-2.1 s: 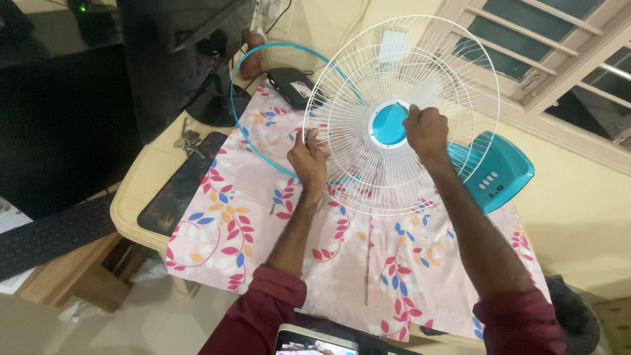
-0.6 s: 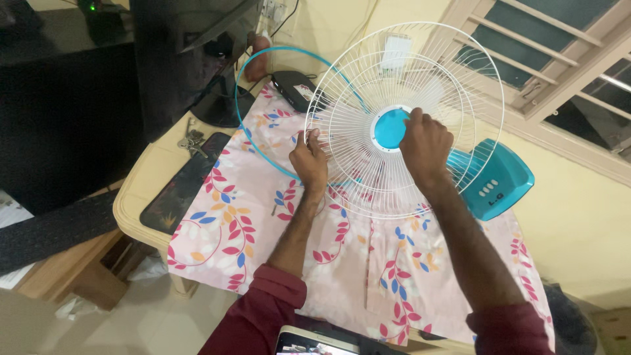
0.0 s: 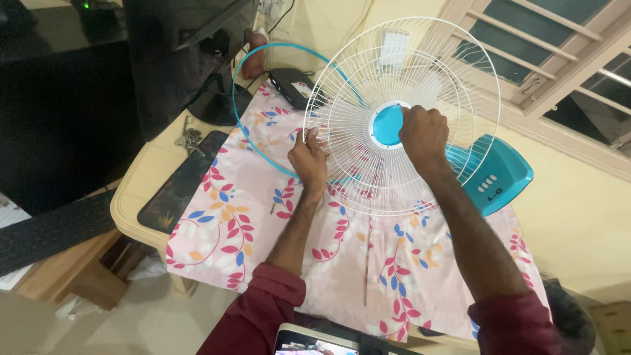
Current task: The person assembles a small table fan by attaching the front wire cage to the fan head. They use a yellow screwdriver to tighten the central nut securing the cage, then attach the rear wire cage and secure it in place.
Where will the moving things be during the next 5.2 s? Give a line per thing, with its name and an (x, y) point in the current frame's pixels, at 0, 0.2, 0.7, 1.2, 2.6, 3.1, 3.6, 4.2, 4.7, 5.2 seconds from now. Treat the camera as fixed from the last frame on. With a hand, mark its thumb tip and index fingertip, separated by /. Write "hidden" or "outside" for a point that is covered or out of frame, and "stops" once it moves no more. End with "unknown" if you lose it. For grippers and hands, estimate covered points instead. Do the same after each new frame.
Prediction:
white wire front fan cage with blue cap: (395, 120) (395, 121) (398, 123) (390, 110) (396, 130) (400, 132) (413, 112) (409, 129) (400, 132) (402, 134)
yellow screwdriver: (402, 108) (404, 108) (404, 128) (468, 210) (520, 136) (498, 184) (502, 177) (507, 163) (492, 173) (475, 191)
left hand: (314, 131)/(317, 128) (314, 131)/(318, 130) (311, 130)/(313, 135) (300, 130)/(307, 131) (285, 123)/(309, 121) (308, 136)/(310, 117) (307, 143)/(332, 129) (330, 155)/(327, 152) (331, 146)/(315, 126) (331, 147)/(318, 125)
right hand: (404, 112)/(414, 123) (407, 104)/(411, 120) (412, 127)/(400, 136) (439, 188)/(457, 203) (500, 121)/(512, 129) (481, 171)/(483, 186) (471, 177)/(478, 173) (485, 158)/(493, 166) (474, 161)/(481, 164) (455, 180)/(470, 176)

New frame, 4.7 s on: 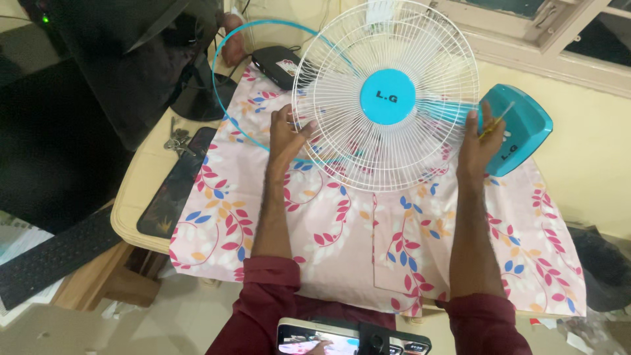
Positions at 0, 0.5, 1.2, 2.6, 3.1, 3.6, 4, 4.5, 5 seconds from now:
white wire front fan cage with blue cap: (386, 97) (389, 98) (387, 117) (387, 124) (387, 121) (389, 124) (388, 122) (388, 133) (385, 114)
yellow screwdriver: (494, 124) (477, 148) (482, 156) (487, 174) (484, 167) (480, 149) (499, 176) (467, 191) (470, 172)
left hand: (315, 124)/(295, 105) (317, 125)/(299, 103) (305, 126)/(284, 117) (289, 123)/(280, 103) (294, 123)/(280, 104) (286, 120)/(283, 110) (288, 119)/(283, 109) (286, 117)/(286, 115) (302, 117)/(281, 88)
right hand: (473, 114)/(481, 117) (453, 139)/(470, 131) (450, 160)/(471, 161) (463, 157)/(480, 169) (464, 152)/(476, 163) (466, 149)/(484, 138) (492, 167)/(493, 176) (480, 171)/(461, 166) (467, 156)/(457, 149)

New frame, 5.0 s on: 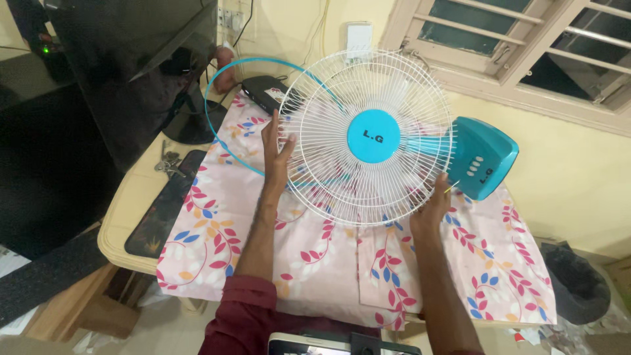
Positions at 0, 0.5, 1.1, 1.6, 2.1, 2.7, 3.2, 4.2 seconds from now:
white wire front fan cage with blue cap: (371, 136) (362, 132) (354, 126) (351, 134) (351, 134) (354, 136) (352, 127) (356, 113)
yellow screwdriver: (449, 189) (435, 197) (440, 194) (443, 192) (437, 209) (430, 231) stops
left hand: (294, 137)/(275, 111) (268, 129)/(268, 120) (270, 133)/(278, 134) (271, 133)/(283, 140) (271, 133)/(281, 139) (276, 132)/(288, 144) (288, 134)/(285, 136) (285, 131)/(277, 127)
right hand: (446, 175)/(437, 168) (434, 181)/(424, 177) (421, 179)/(410, 184) (436, 188)/(434, 190) (421, 209)/(434, 214) (456, 191)/(493, 198) (477, 158)/(501, 172) (467, 144)/(504, 139)

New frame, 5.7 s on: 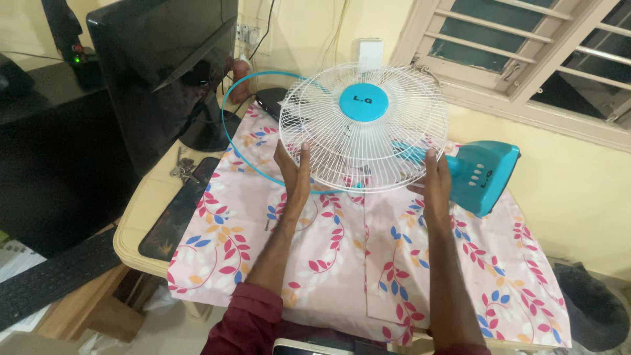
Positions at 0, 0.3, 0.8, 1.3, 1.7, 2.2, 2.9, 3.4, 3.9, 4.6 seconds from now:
white wire front fan cage with blue cap: (364, 110) (367, 113) (358, 132) (372, 120) (370, 120) (365, 122) (355, 120) (360, 113) (357, 112) (354, 115)
teal plastic rim ring: (290, 132) (290, 132) (290, 132) (290, 132) (279, 135) (270, 142) (303, 88) (269, 79) (219, 59) (372, 114)
teal table fan body: (446, 163) (445, 163) (441, 171) (450, 172) (449, 168) (445, 168) (444, 167) (446, 153) (445, 146) (450, 150)
left hand: (306, 146)/(284, 134) (296, 148)/(285, 147) (296, 153)/(269, 155) (321, 161)/(291, 148) (277, 164)/(254, 147) (238, 164)/(202, 158) (265, 158)/(253, 144) (239, 153)/(212, 132) (186, 152)/(148, 124) (272, 119)/(264, 98)
right hand: (433, 154)/(427, 147) (430, 165)/(426, 162) (424, 185)/(437, 173) (438, 168)/(448, 159) (437, 170)/(443, 163) (431, 169)/(434, 162) (394, 178)/(412, 170) (414, 161)/(428, 158) (416, 153)/(424, 151) (444, 187)/(412, 178)

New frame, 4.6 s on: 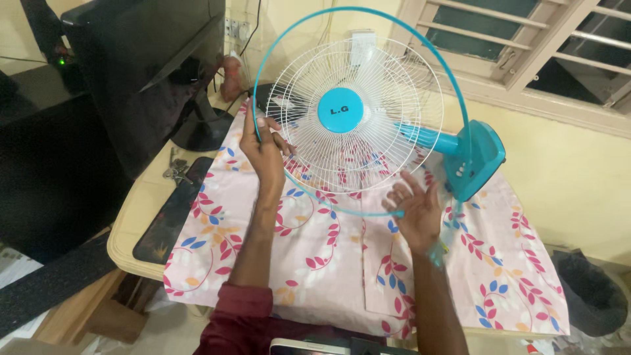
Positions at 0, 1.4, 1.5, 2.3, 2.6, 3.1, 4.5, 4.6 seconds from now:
teal plastic rim ring: (361, 110) (379, 101) (382, 107) (353, 111) (389, 116) (339, 121) (318, 115) (325, 117)
left hand: (261, 119)/(252, 98) (356, 201)/(371, 175) (360, 198)/(372, 174) (336, 192)/(342, 182) (333, 188)/(340, 180) (331, 201)/(333, 196) (313, 190)/(306, 190) (313, 189)/(306, 189)
right hand: (438, 181)/(405, 173) (371, 189)/(360, 197) (375, 185)/(364, 192) (368, 191)/(360, 188) (383, 187)/(380, 185) (371, 197)/(379, 191) (378, 149)/(381, 132) (390, 158)/(392, 147)

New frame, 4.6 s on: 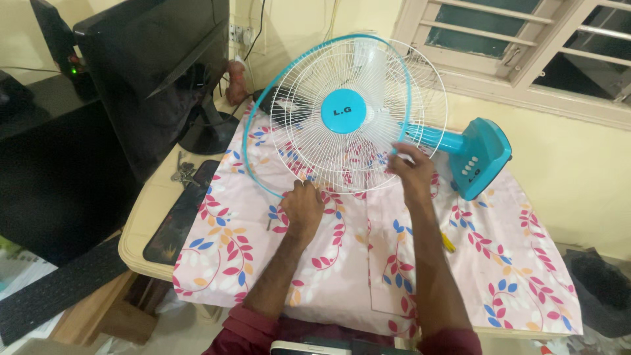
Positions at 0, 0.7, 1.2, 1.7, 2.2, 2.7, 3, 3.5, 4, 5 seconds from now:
teal plastic rim ring: (327, 118) (351, 154) (356, 161) (357, 162) (356, 163) stops
small metal screw: (269, 225) (269, 225) (269, 225) (296, 212) (323, 199) (352, 186) (351, 190) (355, 189) (356, 190) (353, 196)
left hand: (316, 189)/(310, 190) (324, 194)/(318, 198) (331, 191)/(316, 195) (280, 200)/(279, 191) (279, 202)/(280, 199) (348, 185)/(350, 180) (348, 185)/(350, 179) (351, 189)/(352, 184) (351, 193)/(351, 190) (352, 197)/(352, 192)
right hand: (393, 158)/(395, 146) (400, 204)/(407, 202) (404, 198)/(411, 199) (405, 197)/(413, 198) (402, 194)/(409, 196) (363, 194)/(359, 188) (357, 198)/(350, 200) (365, 192)/(358, 196) (361, 195)/(359, 189) (356, 201)/(353, 197)

